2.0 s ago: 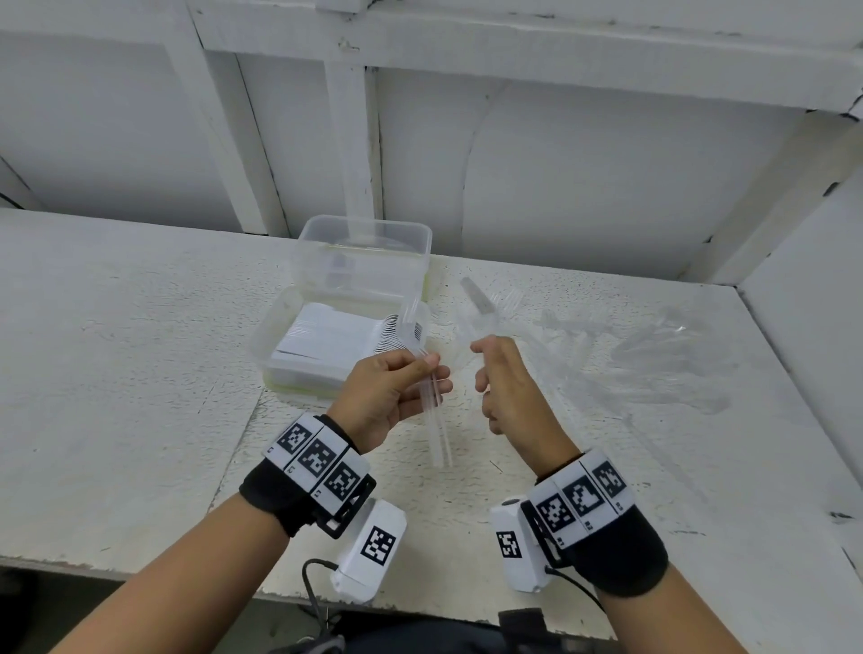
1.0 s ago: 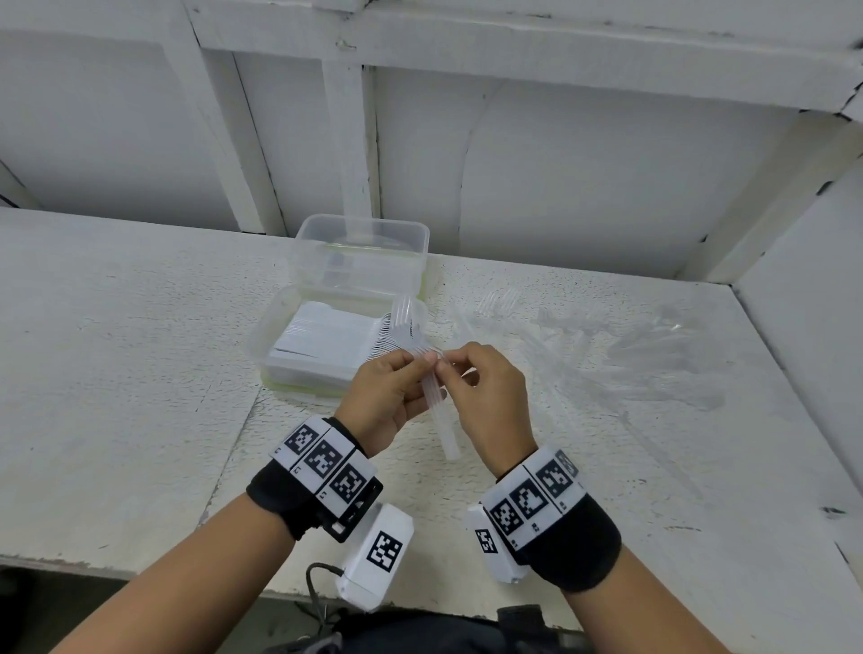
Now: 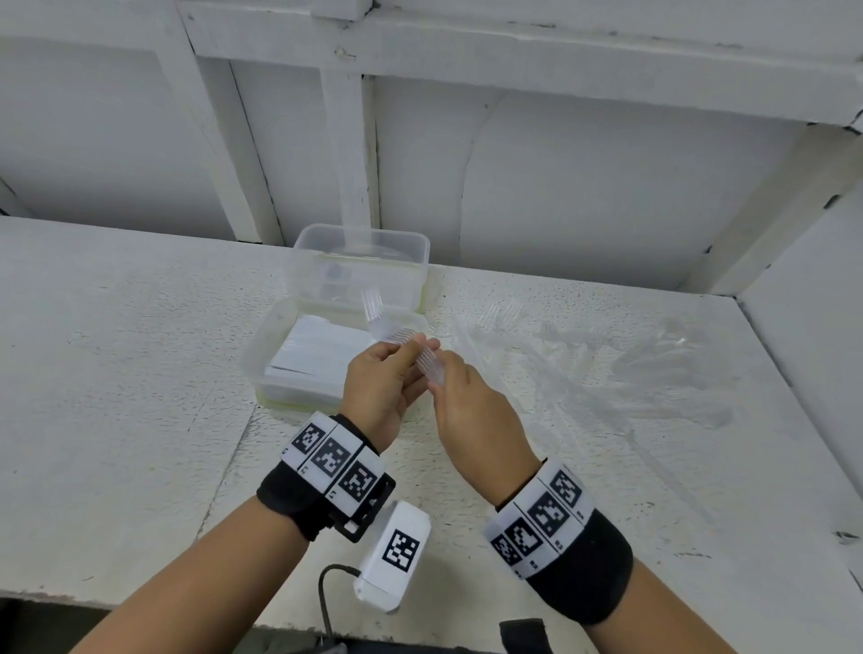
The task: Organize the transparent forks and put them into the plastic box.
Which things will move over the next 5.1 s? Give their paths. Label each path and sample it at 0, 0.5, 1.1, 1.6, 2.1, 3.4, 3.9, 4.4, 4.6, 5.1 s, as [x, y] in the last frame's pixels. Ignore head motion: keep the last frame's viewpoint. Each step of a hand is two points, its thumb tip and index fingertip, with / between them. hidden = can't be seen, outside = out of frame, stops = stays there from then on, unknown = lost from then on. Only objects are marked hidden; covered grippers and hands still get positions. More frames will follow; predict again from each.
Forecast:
bunch of transparent forks: [421, 356] [403, 224] [352, 252] [355, 274] [355, 274] hidden hidden hidden hidden hidden
bunch of transparent forks: hidden hidden hidden hidden hidden hidden [441, 394] [444, 363] [455, 375] [437, 390]
bunch of transparent forks: hidden hidden hidden hidden hidden hidden hidden [589, 375] [557, 403] [504, 339]
left hand: [421, 333]/[428, 340] [307, 218]/[315, 229] [293, 256]/[293, 254] [296, 256]/[299, 252] [296, 232]/[290, 248] [457, 414]/[459, 408] [451, 388]/[449, 390] [445, 337]/[448, 354] [468, 385]/[472, 376] [441, 402]/[446, 419]
right hand: [428, 378]/[434, 343] [439, 238]/[438, 229] [383, 239]/[380, 235] [387, 261]/[381, 265] [392, 235]/[382, 238] [558, 418]/[538, 411] [505, 395]/[526, 404] [564, 373]/[544, 367] [573, 379]/[539, 378] [482, 347]/[503, 323]

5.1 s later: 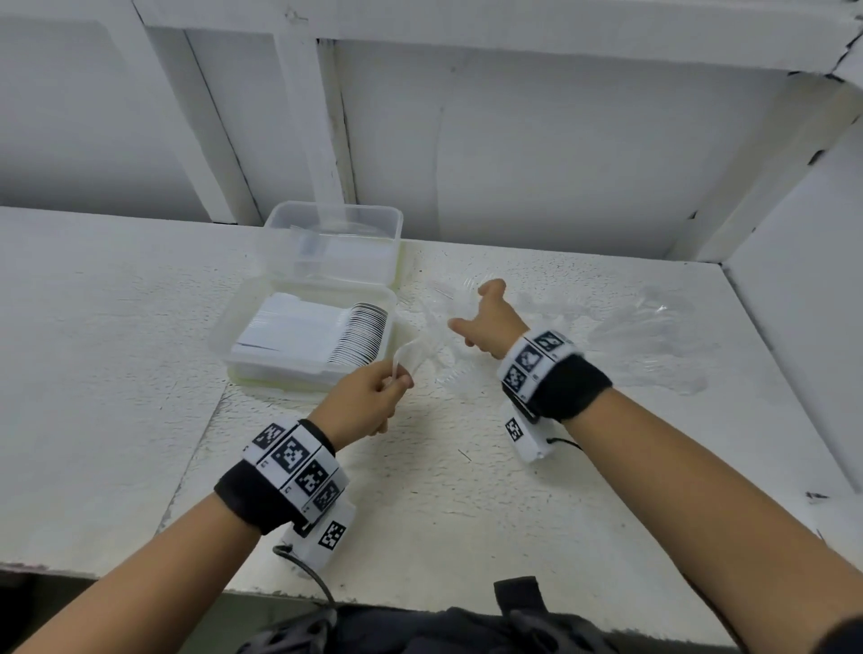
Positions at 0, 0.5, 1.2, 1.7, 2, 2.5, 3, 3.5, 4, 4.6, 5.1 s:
bunch of transparent forks: [402, 361] [421, 364] [491, 356] [406, 329] [385, 344] [439, 332] [465, 314] [436, 317] [372, 367] [383, 383] [391, 377]
bunch of transparent forks: [475, 310] [479, 289] [592, 329] [483, 300] [449, 310] [517, 279] [556, 318] [531, 295] [469, 303] [451, 312] [457, 313]
left hand: [406, 373]/[411, 390] [422, 369]/[414, 388] [490, 357]/[476, 360] [401, 285]/[410, 311] [411, 332]/[400, 325] [453, 340]/[449, 351] [459, 335]/[453, 338] [463, 330]/[462, 340] [358, 303]/[397, 341] [390, 347]/[414, 365] [397, 343]/[428, 389]
right hand: [452, 319]/[475, 294] [471, 302]/[467, 310] [566, 335]/[565, 324] [475, 300]/[476, 317] [453, 310]/[457, 314] [515, 288]/[500, 303] [539, 323]/[540, 343] [499, 294]/[494, 301] [423, 308]/[428, 307] [406, 317]/[415, 326] [413, 316]/[420, 299]

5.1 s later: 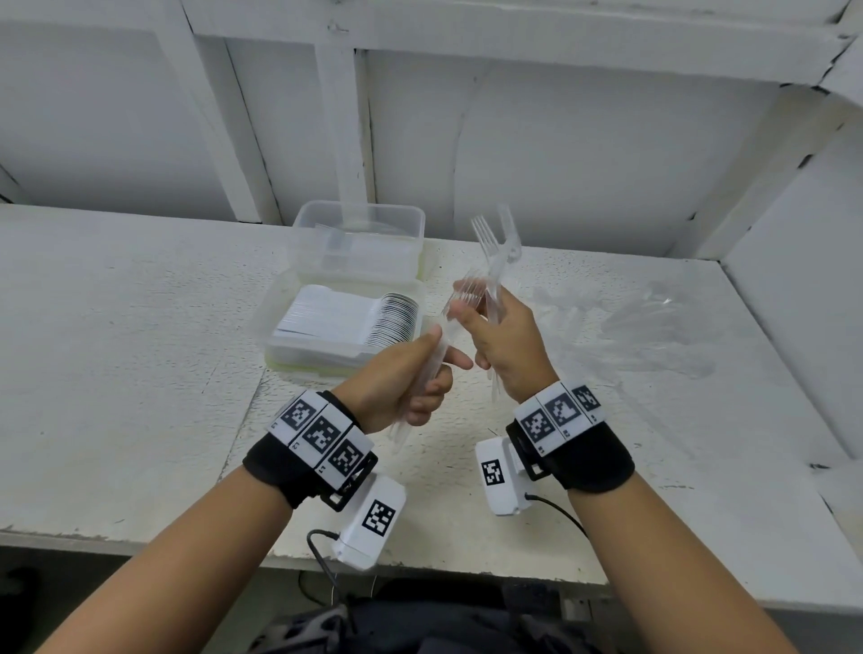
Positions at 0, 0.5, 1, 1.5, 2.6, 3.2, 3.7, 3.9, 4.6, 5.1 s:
bunch of transparent forks: [495, 294] [489, 297] [463, 325] [463, 327] [472, 322] [470, 333] hidden hidden hidden hidden
left hand: [440, 322]/[470, 363] [458, 343]/[469, 354] [451, 323]/[459, 330] [441, 316]/[454, 324] [452, 323]/[458, 319] [447, 321]/[451, 322] [449, 322]/[460, 333] [449, 324]/[458, 336] [450, 334]/[454, 344] [452, 337]/[463, 347]
right hand: [454, 297]/[460, 281] [471, 286]/[478, 288] [459, 320]/[456, 341] [457, 315]/[452, 315] [470, 318]/[462, 303] [466, 322]/[458, 307] [456, 326]/[445, 318] [450, 328]/[444, 315] [462, 329]/[465, 339] [465, 336]/[450, 336]

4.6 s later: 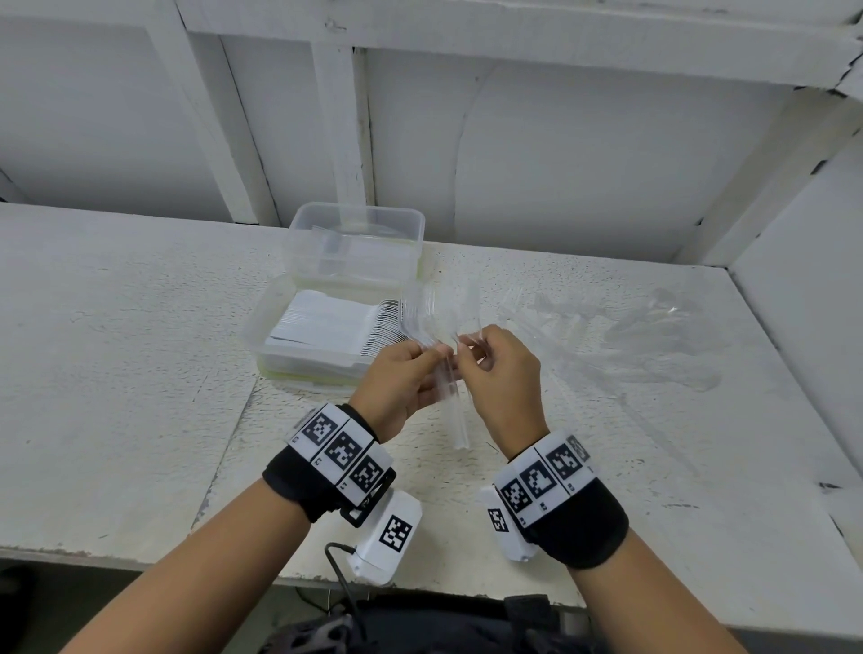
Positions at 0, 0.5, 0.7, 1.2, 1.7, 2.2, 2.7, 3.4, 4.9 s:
bunch of transparent forks: [442, 369] [441, 373] [439, 376] [449, 368] [441, 378] [442, 396] [425, 363] [386, 306] [344, 243]
left hand: [447, 346]/[452, 356] [449, 349]/[460, 359] [449, 351]/[456, 360] [452, 347]/[452, 360] [450, 349]/[462, 356] [468, 378]/[474, 388] [426, 379]/[432, 396] [379, 302]/[372, 314] [291, 226]/[295, 233]
right hand: [460, 341]/[463, 351] [463, 348]/[447, 347] [469, 325]/[482, 326] [457, 333]/[450, 340] [467, 309]/[438, 318] [437, 312]/[456, 322] [457, 309]/[464, 313] [427, 311]/[418, 300] [364, 254]/[364, 258]

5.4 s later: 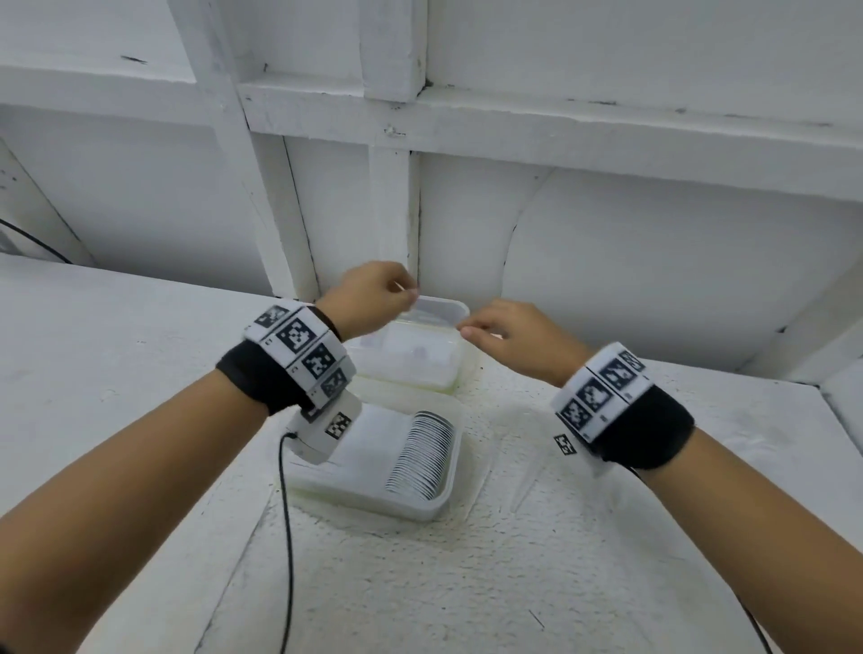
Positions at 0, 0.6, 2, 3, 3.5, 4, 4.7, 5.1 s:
bunch of transparent forks: hidden hidden hidden [561, 453] [570, 464] [572, 459] [522, 441] [511, 457]
bunch of transparent forks: hidden hidden hidden hidden hidden [724, 564] [630, 481] [585, 474]
left hand: [416, 288]/[419, 292] [559, 449]/[544, 445] [621, 482]/[610, 467] [565, 466]/[563, 480] [575, 468]/[567, 485] [595, 488]/[567, 492] [561, 466]/[536, 453] [539, 471]/[531, 482]
right hand: [463, 328]/[454, 329] [641, 486]/[620, 488] [723, 505]/[706, 469] [610, 466]/[639, 479] [607, 485]/[649, 503] [694, 532]/[681, 549] [617, 484]/[629, 511] [581, 480]/[585, 494]

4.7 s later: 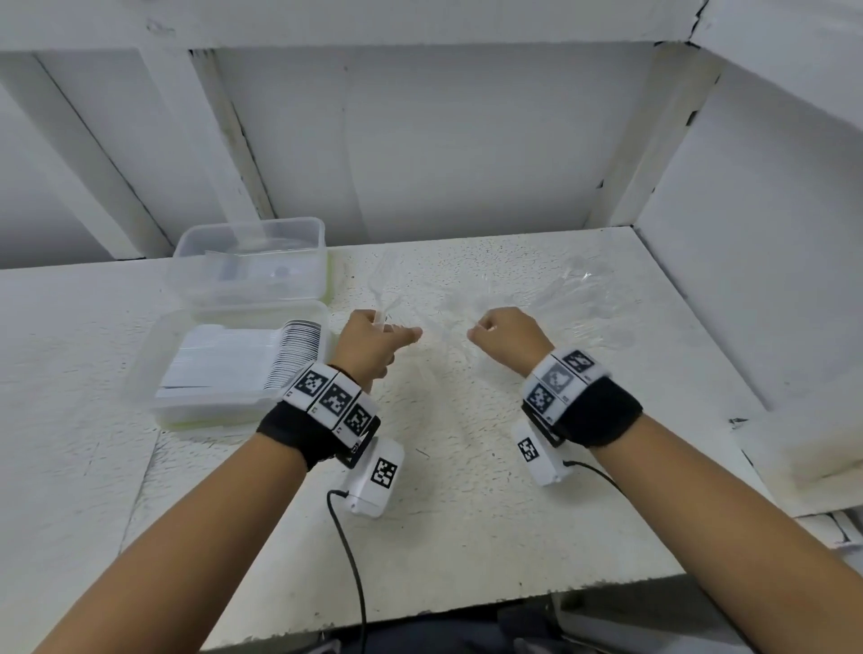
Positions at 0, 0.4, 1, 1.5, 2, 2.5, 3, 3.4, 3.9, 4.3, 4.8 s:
bunch of transparent forks: [382, 318] [367, 330] [365, 329] [361, 342] [361, 334] [368, 357] [373, 385] [362, 339] [387, 339] [385, 346] [364, 347]
bunch of transparent forks: [479, 326] [446, 333] [469, 330] [438, 323] [470, 307] [443, 307] [440, 307] [473, 303] [465, 310] [456, 310] [456, 317]
left hand: [419, 329]/[397, 325] [395, 335]/[389, 345] [380, 328]/[389, 344] [378, 340]/[381, 371] [365, 336]/[380, 350] [362, 337]/[385, 360] [387, 361]/[406, 381] [370, 327]/[390, 353] [388, 345]/[399, 350] [395, 346]/[393, 375] [379, 335]/[392, 353]
right hand: [468, 331]/[483, 350] [445, 340]/[448, 348] [438, 358]/[423, 359] [383, 342]/[388, 356] [431, 301]/[418, 304] [400, 303]/[398, 320] [394, 305]/[407, 322] [426, 309]/[424, 306] [407, 307]/[410, 322] [396, 302]/[395, 326] [427, 318]/[423, 313]

